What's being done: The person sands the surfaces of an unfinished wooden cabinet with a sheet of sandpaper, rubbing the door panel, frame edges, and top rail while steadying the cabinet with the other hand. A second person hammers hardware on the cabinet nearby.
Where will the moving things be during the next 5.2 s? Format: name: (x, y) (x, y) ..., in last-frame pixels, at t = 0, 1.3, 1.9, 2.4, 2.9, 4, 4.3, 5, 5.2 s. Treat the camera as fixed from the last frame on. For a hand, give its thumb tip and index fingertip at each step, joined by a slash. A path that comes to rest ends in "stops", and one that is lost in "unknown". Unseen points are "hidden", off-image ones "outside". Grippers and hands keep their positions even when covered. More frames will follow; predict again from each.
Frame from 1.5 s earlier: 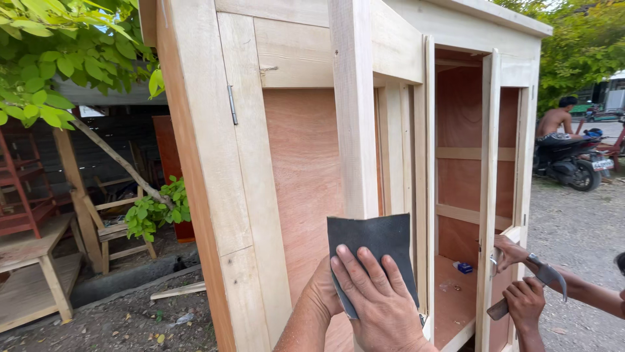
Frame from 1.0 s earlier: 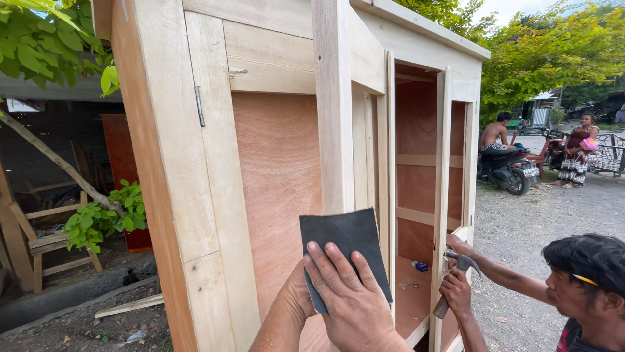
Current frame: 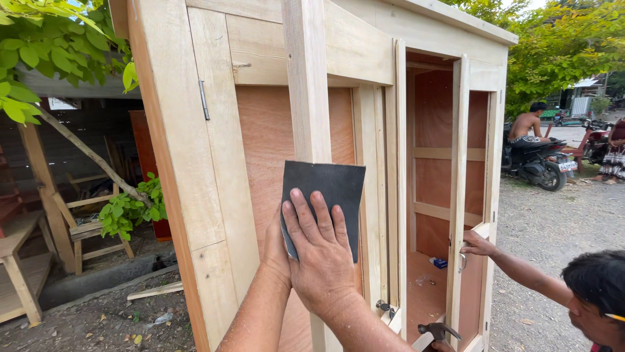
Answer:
dark gray sandpaper sheet: (323, 200) (278, 170) (331, 234) (390, 244) (391, 265) (390, 273) (389, 272) (376, 268) (364, 262)
left hand: (279, 202)/(308, 200) (354, 275)/(359, 247) (371, 279)/(356, 247) (381, 292)/(370, 258) (385, 325)/(375, 297) (372, 313)/(366, 315) (359, 322)/(349, 318) (375, 278)/(372, 253) (331, 273)/(294, 254)
right hand: (296, 252)/(293, 211) (278, 207)/(247, 191) (327, 282)/(314, 259) (392, 279)/(382, 252) (397, 297)/(387, 271) (402, 292)/(389, 270) (402, 291)/(389, 271) (392, 286)/(372, 258) (381, 291)/(364, 255)

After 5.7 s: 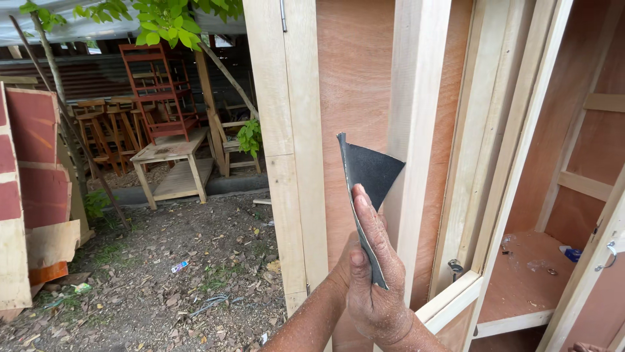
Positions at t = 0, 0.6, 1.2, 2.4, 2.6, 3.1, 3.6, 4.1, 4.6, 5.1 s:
dark gray sandpaper sheet: (367, 191) (426, 141) (332, 86) outside outside outside outside outside outside outside
pale wooden cabinet door frame without a panel: (412, 147) outside stops
left hand: (384, 226)/(389, 235) (430, 215)/(428, 200) (276, 90)/(255, 57) (313, 37)/outside (321, 38)/outside (319, 39)/outside (323, 40)/outside (326, 41)/outside (325, 41)/outside (324, 39)/outside
right hand: (352, 246)/(360, 202) (428, 168)/(437, 130) (322, 130)/(310, 91) outside outside (386, 1)/outside (392, 8)/outside outside outside outside

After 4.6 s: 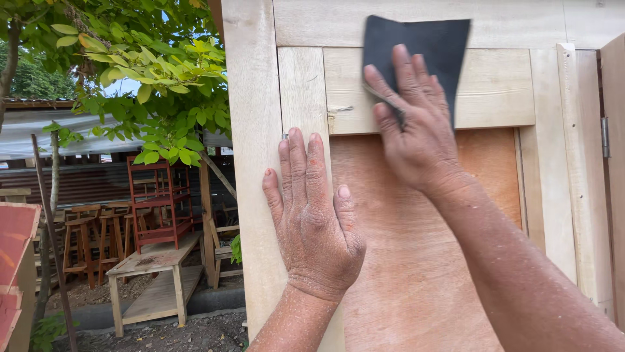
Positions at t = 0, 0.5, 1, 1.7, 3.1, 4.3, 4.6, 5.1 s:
dark gray sandpaper sheet: (415, 66) (409, 64) (375, 70) (378, 44) (544, 79) (466, 51) (431, 17) (325, 51)
left hand: (342, 190)/(311, 136) (338, 182)/(308, 117) (327, 144)/(285, 80) (329, 145)/(256, 78) (328, 149)/(273, 72) (327, 151)/(273, 74) (329, 151)/(271, 73) (334, 143)/(267, 71)
right hand: (374, 105)/(365, 70) (371, 109)/(364, 73) (346, 114)/(337, 80) (348, 90)/(335, 61) (492, 68)/(500, 45) (403, 49)/(411, 16) (371, 40)/outside (301, 95)/(287, 66)

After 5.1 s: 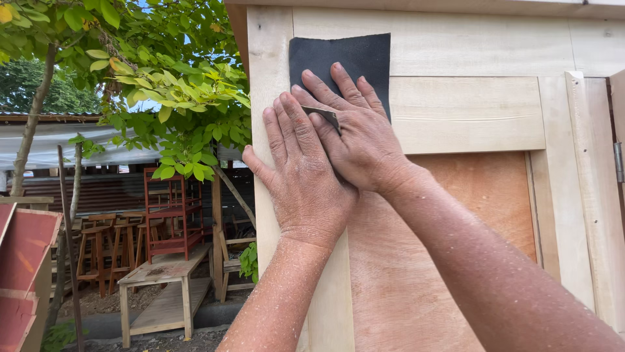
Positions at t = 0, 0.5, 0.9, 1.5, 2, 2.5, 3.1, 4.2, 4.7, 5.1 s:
dark gray sandpaper sheet: (341, 78) (401, 85) (539, 94) (512, 103) (455, 75) (315, 80) (283, 46) (314, 221) (350, 287) (357, 215)
left hand: (348, 163)/(287, 97) (347, 151)/(297, 97) (349, 163)/(305, 89) (323, 143)/(307, 108) (300, 155)/(273, 98) (304, 159)/(244, 106) (261, 136)/(239, 85) (229, 164)/(221, 121) (270, 162)/(269, 113) (296, 173)/(300, 129)
right hand: (317, 119)/(304, 91) (360, 116)/(356, 81) (489, 90)/(507, 63) (458, 98)/(473, 66) (392, 75)/(398, 39) (283, 128)/(259, 99) (235, 106)/(233, 62) (278, 284)/(266, 244) (306, 321)/(298, 283) (328, 258)/(336, 213)

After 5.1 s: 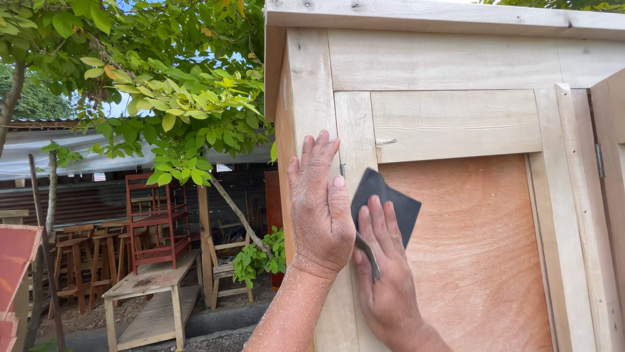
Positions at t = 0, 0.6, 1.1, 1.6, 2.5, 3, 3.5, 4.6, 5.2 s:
dark gray sandpaper sheet: (384, 215) (392, 291) (392, 305) (364, 316) (339, 123) (321, 60) (288, 79) (289, 83) (283, 96)
left hand: (336, 180)/(337, 139) (344, 183)/(349, 151) (339, 177)/(347, 147) (315, 180)/(341, 160) (292, 207)/(281, 159) (306, 128)/(289, 84) (321, 112)/(290, 66) (258, 87)/(280, 70) (297, 85)/(274, 63)
right hand: (359, 256)/(364, 214) (359, 315)/(365, 272) (353, 333)/(357, 289) (326, 351)/(318, 312) (309, 171)/(304, 127) (305, 97)/(297, 61) (292, 103)/(284, 75) (285, 67)/(306, 43) (316, 61)/(321, 25)

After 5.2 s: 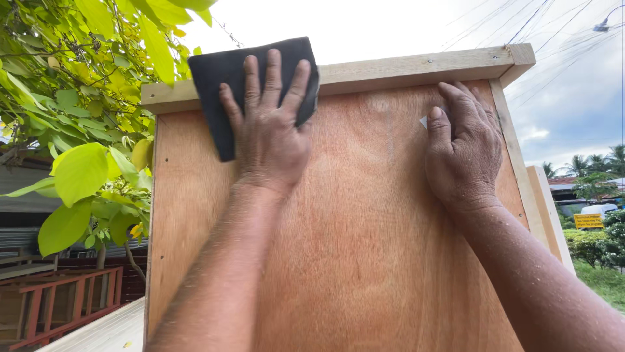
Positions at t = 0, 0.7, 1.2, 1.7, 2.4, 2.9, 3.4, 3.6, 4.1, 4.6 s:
dark gray sandpaper sheet: (254, 93) (303, 86) (168, 106) (172, 98) (156, 74) (166, 82) (181, 69) (175, 75) (159, 91) (151, 71)
left hand: (319, 101)/(314, 49) (359, 70)/(358, 28) (241, 73)/(230, 49) (239, 72)/(239, 47) (164, 73)/(180, 82) (167, 79)/(169, 61) (177, 64)/(187, 55) (175, 74)/(171, 62) (168, 85)/(185, 106) (153, 73)/(179, 101)
right hand: (438, 112)/(447, 87) (497, 98)/(502, 63) (471, 96)/(478, 64) (460, 97)/(477, 68) (350, 111)/(379, 77) (357, 107)/(387, 74) (347, 112)/(383, 76) (343, 113)/(381, 77) (331, 118)/(369, 78) (329, 119)/(367, 78)

